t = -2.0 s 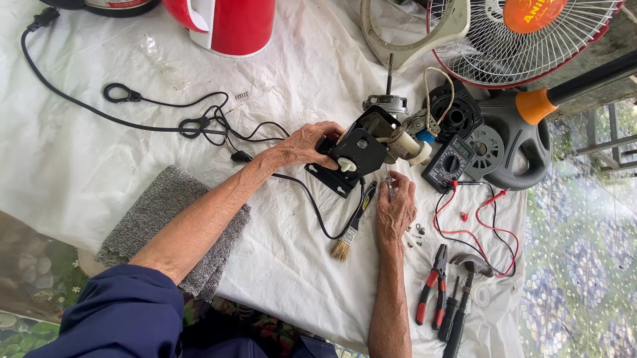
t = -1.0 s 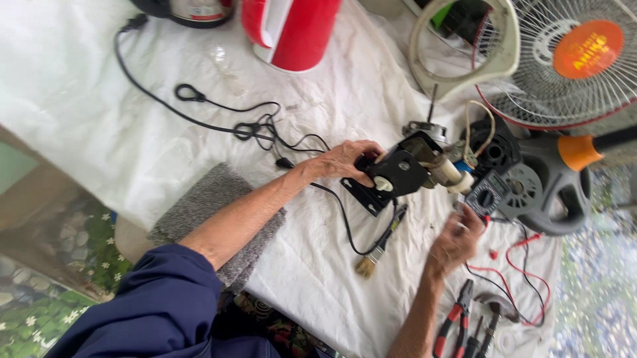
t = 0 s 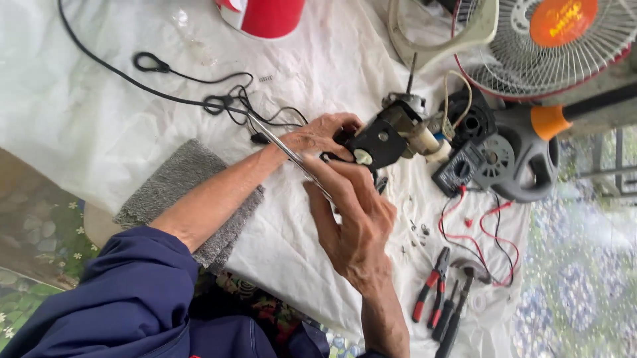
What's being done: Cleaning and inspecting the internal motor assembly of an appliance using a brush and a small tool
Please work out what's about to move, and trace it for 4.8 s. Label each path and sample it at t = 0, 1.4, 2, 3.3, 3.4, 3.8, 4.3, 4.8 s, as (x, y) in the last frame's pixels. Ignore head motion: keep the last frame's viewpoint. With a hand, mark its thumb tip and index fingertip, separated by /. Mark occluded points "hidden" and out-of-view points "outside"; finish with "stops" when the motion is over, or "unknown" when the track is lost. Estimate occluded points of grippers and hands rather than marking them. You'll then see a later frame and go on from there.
thin clear-handled screwdriver: (294, 157) (394, 184) stops
right hand: (312, 179)/(308, 160) (393, 184)/(396, 176) stops

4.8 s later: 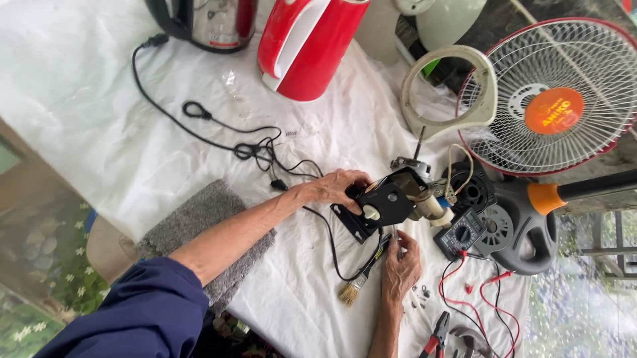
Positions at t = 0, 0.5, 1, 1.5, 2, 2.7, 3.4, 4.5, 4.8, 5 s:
black fan motor mount assembly: (392, 202) (391, 200) (390, 201) (391, 201) (391, 201) (389, 188) stops
thin clear-handled screwdriver: (398, 245) (404, 244) (403, 243) (403, 244) (427, 243) (420, 243) (415, 252) stops
paintbrush with dark handle: (364, 271) (364, 271) (364, 271) (364, 271) (364, 271) (364, 271) (402, 277) (464, 205) (446, 237) (452, 238)
left hand: (360, 215)/(373, 192) (363, 218)/(374, 190) (364, 217)/(374, 191) (361, 218)/(373, 190) (367, 217)/(379, 188) (364, 203)/(380, 176) stops
right hand: (395, 239)/(399, 233) (393, 238)/(399, 233) (394, 238)/(399, 233) (393, 238)/(398, 233) (416, 246)/(423, 241) (407, 249)/(414, 242) (417, 257)/(411, 250) (455, 188)/(457, 175) (396, 192)/(403, 177) (401, 195)/(405, 181)

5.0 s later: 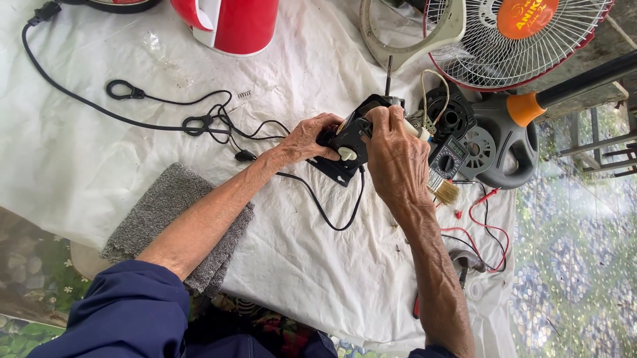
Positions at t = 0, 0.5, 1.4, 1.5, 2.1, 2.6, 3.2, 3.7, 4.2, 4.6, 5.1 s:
paintbrush with dark handle: (428, 174) (442, 172) (409, 151) (397, 146) (407, 152) (447, 189) (373, 190) (368, 185) (363, 206) (379, 212) (371, 206)
left hand: (343, 160)/(349, 124) (342, 156)/(351, 121) (344, 165)/(352, 126) (344, 166)/(352, 127) (342, 171)/(354, 124) (341, 178)/(349, 132) (344, 182)/(349, 130) (344, 181)/(350, 130) stops
right hand: (371, 139)/(372, 122) (398, 145)/(379, 132) (366, 151)/(418, 123) (354, 149)/(409, 120) (371, 163)/(402, 124) (483, 196)/(448, 188) (361, 198)/(359, 187) (363, 180)/(357, 184) (373, 206)/(361, 220) (385, 222)/(373, 225) (372, 217)/(365, 215)

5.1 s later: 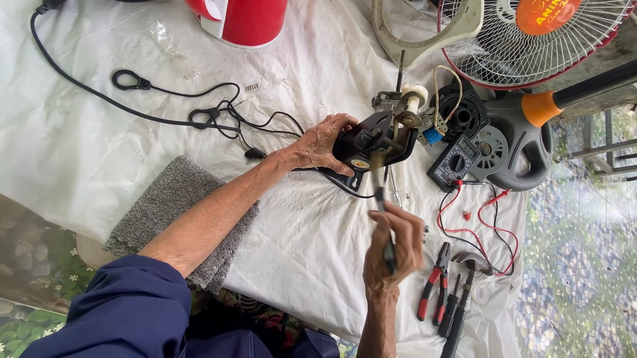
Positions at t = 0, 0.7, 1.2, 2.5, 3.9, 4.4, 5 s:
paintbrush with dark handle: (381, 205) (373, 206) (375, 210) (382, 210) (385, 210) (423, 216) (435, 185)
right hand: (383, 217)/(376, 215) (376, 218)/(366, 216) (377, 224)/(367, 221) (390, 224)/(382, 219) (398, 222)/(387, 219) (451, 231)/(434, 230) (463, 185)/(443, 184)

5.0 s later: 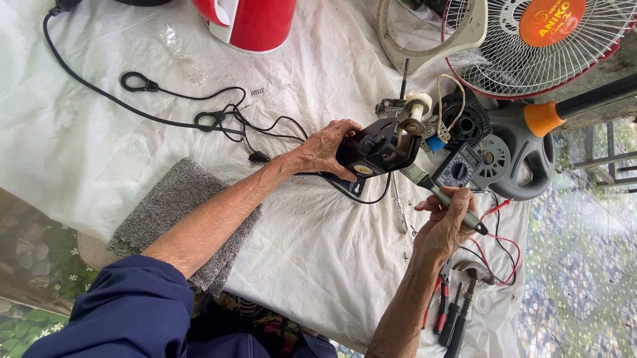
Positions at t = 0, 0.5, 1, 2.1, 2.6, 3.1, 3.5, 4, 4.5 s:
paintbrush with dark handle: (438, 193) (423, 185) (395, 188) stops
right hand: (467, 193)/(446, 193) (439, 187)/(428, 182) (393, 180)/(396, 175) stops

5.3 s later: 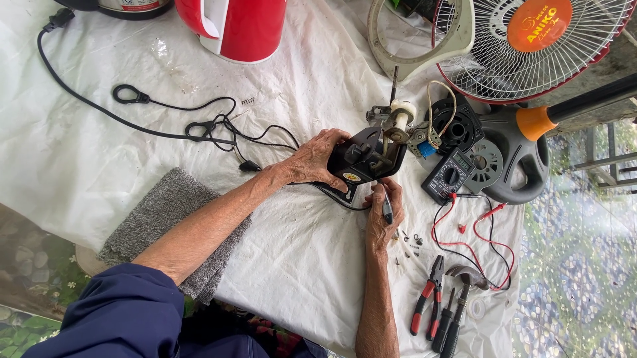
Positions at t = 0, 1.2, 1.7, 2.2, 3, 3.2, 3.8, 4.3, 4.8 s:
black fan motor mount assembly: (368, 155) (366, 153) (366, 151) (365, 151) (363, 151) (355, 145) (342, 133) (336, 124) (334, 125)
left hand: (348, 192)/(352, 141) (348, 190)/(358, 138) (348, 187)/(357, 136) (349, 190)/(357, 135) (349, 183)/(355, 133) (345, 177)/(352, 131) (333, 166)/(342, 126) (328, 160)/(334, 120) (326, 162)/(333, 123)

